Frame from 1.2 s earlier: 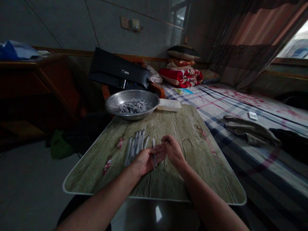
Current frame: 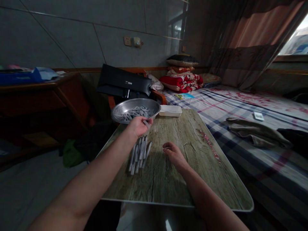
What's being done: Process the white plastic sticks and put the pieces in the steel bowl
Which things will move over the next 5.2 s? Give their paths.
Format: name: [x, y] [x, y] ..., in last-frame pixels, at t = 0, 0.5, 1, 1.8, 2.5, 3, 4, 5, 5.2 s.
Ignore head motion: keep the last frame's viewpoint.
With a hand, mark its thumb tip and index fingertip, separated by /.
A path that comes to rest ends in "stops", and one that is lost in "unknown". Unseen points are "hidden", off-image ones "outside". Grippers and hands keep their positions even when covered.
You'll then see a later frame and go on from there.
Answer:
white plastic pen-like stick: [147, 155] [147, 155] [149, 149] [159, 147] [153, 146] [153, 146] [152, 160] [152, 145] [152, 145]
left hand: [146, 118]/[147, 114] [145, 119]/[146, 118] [150, 152]/[153, 148] [161, 144]/[162, 146] [156, 145]/[158, 150] [156, 144]/[158, 150] [160, 153]/[162, 151] [154, 143]/[157, 144] [154, 143]/[157, 144]
right hand: [164, 150]/[163, 148] [164, 152]/[162, 148] [163, 153]/[161, 150] [159, 151]/[159, 154] [158, 152]/[155, 158] [156, 152]/[151, 155] [165, 143]/[170, 153] [164, 145]/[167, 149] [165, 144]/[166, 147]

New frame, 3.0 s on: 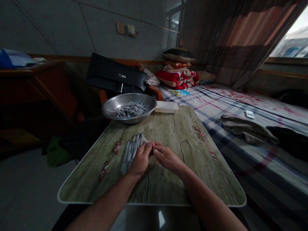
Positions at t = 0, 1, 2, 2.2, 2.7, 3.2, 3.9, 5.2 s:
white plastic pen-like stick: [149, 144] [147, 160] [148, 143] [148, 143] [148, 144] [148, 143] [143, 141] [154, 155]
left hand: [152, 143]/[154, 148] [157, 151]/[158, 149] [150, 141]/[152, 142] [150, 141]/[152, 142] [150, 141]/[152, 142] [150, 141]/[152, 142] [145, 138]/[148, 141] [156, 157]/[158, 150]
right hand: [152, 150]/[147, 153] [161, 140]/[167, 151] [161, 143]/[163, 147] [161, 142]/[163, 145] [161, 141]/[163, 149] [160, 143]/[163, 147] [162, 148]/[162, 147] [163, 149]/[160, 147]

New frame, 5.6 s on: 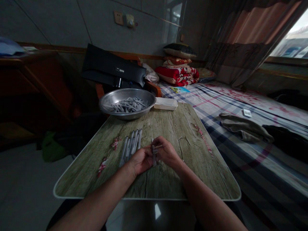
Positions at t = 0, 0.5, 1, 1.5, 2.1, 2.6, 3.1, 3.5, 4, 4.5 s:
white plastic pen-like stick: [154, 153] [150, 151] [141, 126] hidden hidden hidden hidden hidden hidden hidden
white plastic pen-like stick: [139, 140] [139, 140] [139, 140] [139, 140] [147, 138] [158, 139] [155, 140] [151, 144] stops
left hand: [154, 155]/[156, 146] [152, 146]/[156, 144] [142, 120]/[143, 119] [131, 97]/[133, 100] [148, 146]/[148, 144] [159, 143]/[157, 138] [155, 138]/[154, 137] [154, 141]/[151, 143] stops
right hand: [159, 151]/[153, 146] [165, 142]/[162, 139] [167, 141]/[164, 138] [168, 141]/[165, 137] [167, 143]/[164, 138] [159, 140]/[157, 144] [155, 144]/[155, 147] [154, 149]/[152, 154] [152, 149]/[149, 152] [152, 148]/[154, 155]

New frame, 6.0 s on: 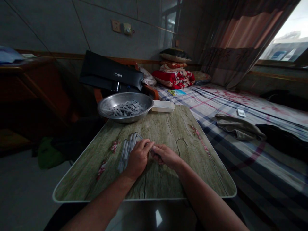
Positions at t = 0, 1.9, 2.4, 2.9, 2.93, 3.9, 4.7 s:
white plastic pen-like stick: [152, 150] [144, 141] [144, 141] [144, 141] [144, 141] [144, 141] [141, 141]
left hand: [149, 148]/[155, 142] [144, 139]/[143, 140] [144, 139]/[142, 140] [144, 139]/[142, 140] [144, 139]/[142, 140] [144, 139]/[143, 140] [141, 138]/[140, 139]

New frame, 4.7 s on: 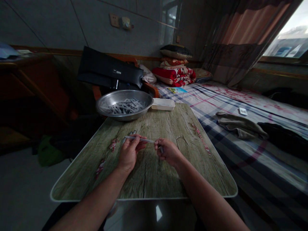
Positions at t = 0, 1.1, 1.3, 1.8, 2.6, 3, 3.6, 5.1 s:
white plastic pen-like stick: [141, 139] [144, 151] [149, 155] [147, 155] [129, 99] hidden hidden hidden
white plastic pen-like stick: hidden [133, 147] [133, 147] [133, 147] [133, 147] [133, 147] [134, 156] [149, 143]
left hand: [141, 137]/[139, 137] [146, 146]/[147, 141] [150, 145]/[151, 145] [148, 147]/[151, 145] [131, 92]/[136, 95] [136, 121]/[135, 121] [141, 149]/[137, 146] [150, 139]/[153, 144]
right hand: [158, 143]/[157, 144] [157, 147]/[155, 145] [154, 148]/[151, 147] [159, 147]/[155, 143] [164, 144]/[160, 140] [163, 146]/[159, 141] [163, 145]/[159, 141] [151, 148]/[146, 145]

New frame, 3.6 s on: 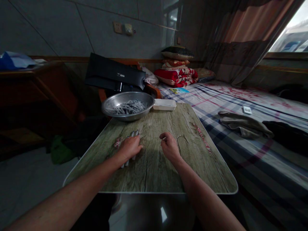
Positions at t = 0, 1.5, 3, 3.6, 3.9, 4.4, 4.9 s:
white plastic pen-like stick: [135, 152] [149, 139] [150, 145] [146, 149] [144, 148] [147, 139] [147, 139]
left hand: [143, 147]/[139, 144] [151, 138]/[154, 142] [145, 134]/[146, 140] [154, 143]/[153, 143] [153, 143]/[154, 142] [151, 136]/[152, 137] [151, 136]/[152, 137]
right hand: [164, 143]/[160, 140] [152, 146]/[148, 143] [156, 148]/[153, 144] [161, 133]/[164, 145] [159, 136]/[163, 145] [159, 137]/[162, 141] [158, 138]/[161, 140]

